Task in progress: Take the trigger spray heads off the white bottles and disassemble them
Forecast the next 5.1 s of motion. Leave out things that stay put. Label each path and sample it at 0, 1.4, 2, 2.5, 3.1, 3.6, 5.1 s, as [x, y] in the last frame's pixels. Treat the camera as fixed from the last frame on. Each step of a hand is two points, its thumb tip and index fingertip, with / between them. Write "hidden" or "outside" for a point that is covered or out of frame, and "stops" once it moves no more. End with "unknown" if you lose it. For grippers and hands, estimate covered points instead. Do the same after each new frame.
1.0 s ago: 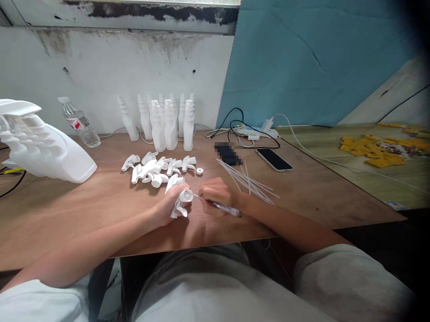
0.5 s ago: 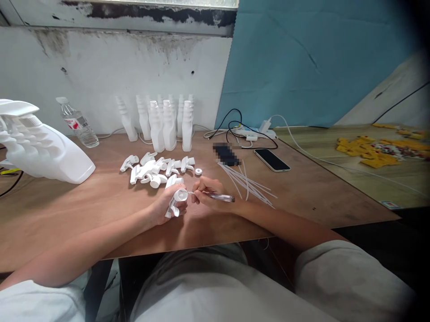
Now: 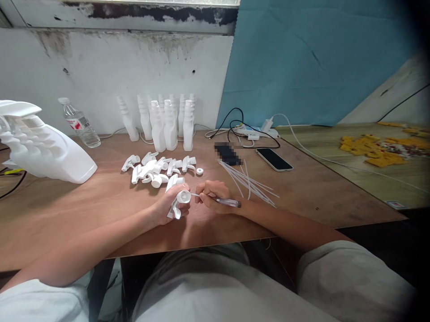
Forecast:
clear-handled screwdriver: [220, 200] [211, 190] [207, 203] stops
white trigger spray head: [179, 203] [177, 185] [124, 147] [125, 157] [121, 159] stops
small white round insert: [185, 196] [190, 211] [190, 211] [191, 204] [199, 170] stops
white plastic bottle: [62, 157] [62, 157] [62, 157] [62, 157] [62, 157] [62, 157] [58, 147]
left hand: [189, 188]/[186, 194] [185, 183]/[181, 184] [127, 148]/[122, 144] [132, 155]/[127, 153] [97, 138]/[95, 133] [93, 138]/[90, 133] [79, 137]/[50, 133]
right hand: [201, 196]/[207, 201] [195, 193]/[201, 194] [199, 197]/[190, 200] [187, 206]/[190, 205] [197, 170]/[198, 172] [199, 171]/[200, 173] [196, 175]/[194, 165]

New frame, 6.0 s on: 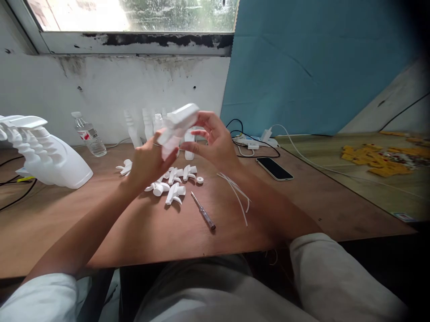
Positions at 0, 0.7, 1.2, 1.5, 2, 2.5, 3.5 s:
white plastic bottle: [168, 147] [182, 160] [147, 143] [138, 133] [148, 141] stops
white trigger spray head: [181, 118] [230, 96] [287, 72] [335, 52] [428, 12] [259, 78] [177, 200]
thin white dip tube: hidden hidden hidden hidden [291, 108] [253, 157] hidden
left hand: [177, 151]/[167, 139] [195, 159]/[197, 139] [159, 132]/[155, 128] [137, 123]/[126, 119] [153, 134]/[143, 127] unknown
right hand: [182, 145]/[189, 124] [216, 120]/[195, 105] unknown

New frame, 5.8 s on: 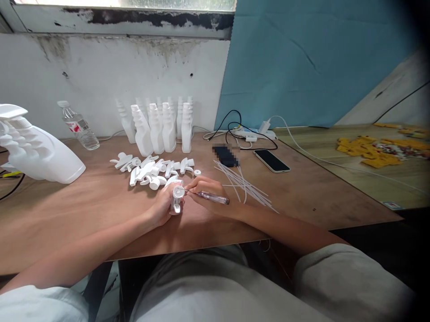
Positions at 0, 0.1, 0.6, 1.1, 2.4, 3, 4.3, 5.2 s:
clear-handled screwdriver: [208, 196] [209, 195] [213, 199] [211, 196] [213, 191] [213, 189] [217, 172] [203, 151]
small white round insert: [179, 191] [178, 192] [182, 194] [185, 194] [179, 191] [181, 194] [186, 184] [197, 171]
left hand: [181, 182]/[180, 190] [181, 183]/[181, 192] [185, 183]/[182, 191] [184, 183]/[181, 191] [183, 183]/[182, 190] [187, 186]/[187, 198] stops
right hand: [190, 195]/[193, 199] [189, 193]/[194, 197] [195, 195]/[200, 200] [191, 192]/[200, 199] [192, 194]/[192, 195] [194, 192]/[194, 194] [200, 178]/[199, 179] [193, 155]/[199, 159]

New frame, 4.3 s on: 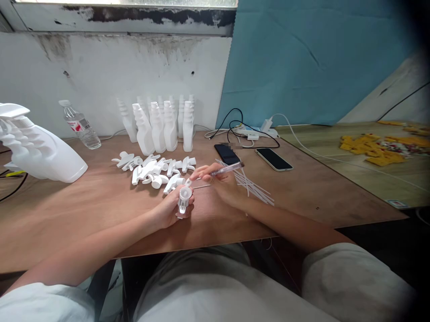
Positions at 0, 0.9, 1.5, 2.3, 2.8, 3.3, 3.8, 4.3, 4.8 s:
clear-handled screwdriver: [220, 171] [204, 150] [202, 151] [211, 165] [209, 171] stops
white trigger spray head: [184, 199] [184, 199] [185, 200] [161, 163] [109, 156] [103, 172] [111, 173] stops
small white round insert: [188, 182] [199, 170] stops
black power bank with cable: [227, 154] [227, 154] [227, 154] [227, 154] [227, 154] [225, 153] [238, 145] [250, 136] [249, 136]
left hand: [191, 185]/[190, 195] [191, 185]/[190, 196] [192, 185]/[190, 196] [163, 155]/[164, 154] [112, 153]/[110, 154] [117, 163]/[109, 171] [118, 163]/[109, 170] [118, 164]/[108, 170] [118, 166]/[111, 171]
right hand: [203, 176]/[202, 178] [195, 154]/[201, 157] [192, 156]/[201, 160] [210, 172]/[221, 175] [220, 157]/[225, 157] [219, 159]/[231, 143] [243, 140]/[234, 149] [262, 138]/[240, 137] [253, 135]/[240, 141]

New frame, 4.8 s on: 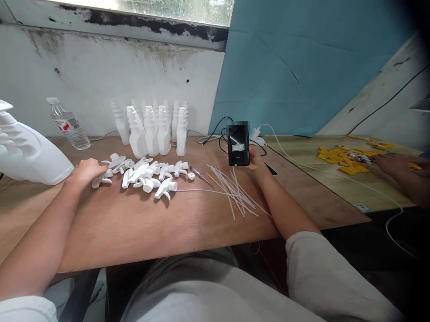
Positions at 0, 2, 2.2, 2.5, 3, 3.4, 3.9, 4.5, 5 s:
black power bank with cable: [239, 144] [221, 156] stops
white plastic bottle: [39, 157] hidden hidden [57, 131] [177, 157] [185, 168] [134, 165] [106, 122] [123, 129]
white trigger spray head: [5, 106] hidden hidden [6, 81] [187, 98] [203, 87] [369, 19] [400, 19] [367, 21]
thin white dip tube: hidden hidden hidden hidden hidden hidden [230, 87] [272, 115] [265, 129]
right hand: [242, 143]/[231, 148] [235, 147]/[234, 147] [237, 146]/[235, 147] [228, 137]/[228, 139] [181, 119]/[181, 117] [198, 111]/[192, 109] [351, 39]/[359, 22] [409, 9]/outside [354, 36]/[329, 32]

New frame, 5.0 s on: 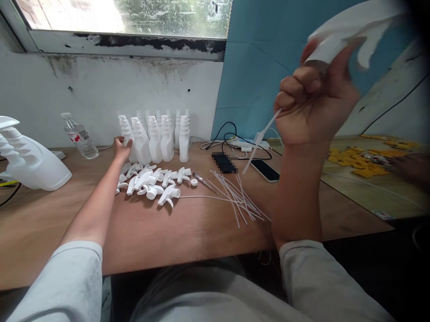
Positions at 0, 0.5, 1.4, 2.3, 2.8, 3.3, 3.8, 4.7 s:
clear-handled screwdriver: [204, 182] [204, 182] [204, 182] [213, 184] [209, 223] [212, 211] [211, 191] [200, 189]
white trigger spray head: [353, 31] [198, 145] [183, 209] [178, 209] stops
left hand: [132, 141]/[124, 139] [145, 136]/[148, 137] [179, 199]/[190, 195] [181, 193]/[183, 202] [183, 196]/[185, 200] [180, 194]/[181, 199] [182, 195]/[184, 202] [182, 193]/[184, 208]
right hand: [336, 50]/[315, 45] [200, 152]/[203, 165] [212, 166]/[214, 165] [199, 190]/[203, 190] [193, 209]/[202, 217] [191, 205]/[195, 209] [195, 189]/[203, 195] [191, 189]/[195, 193]

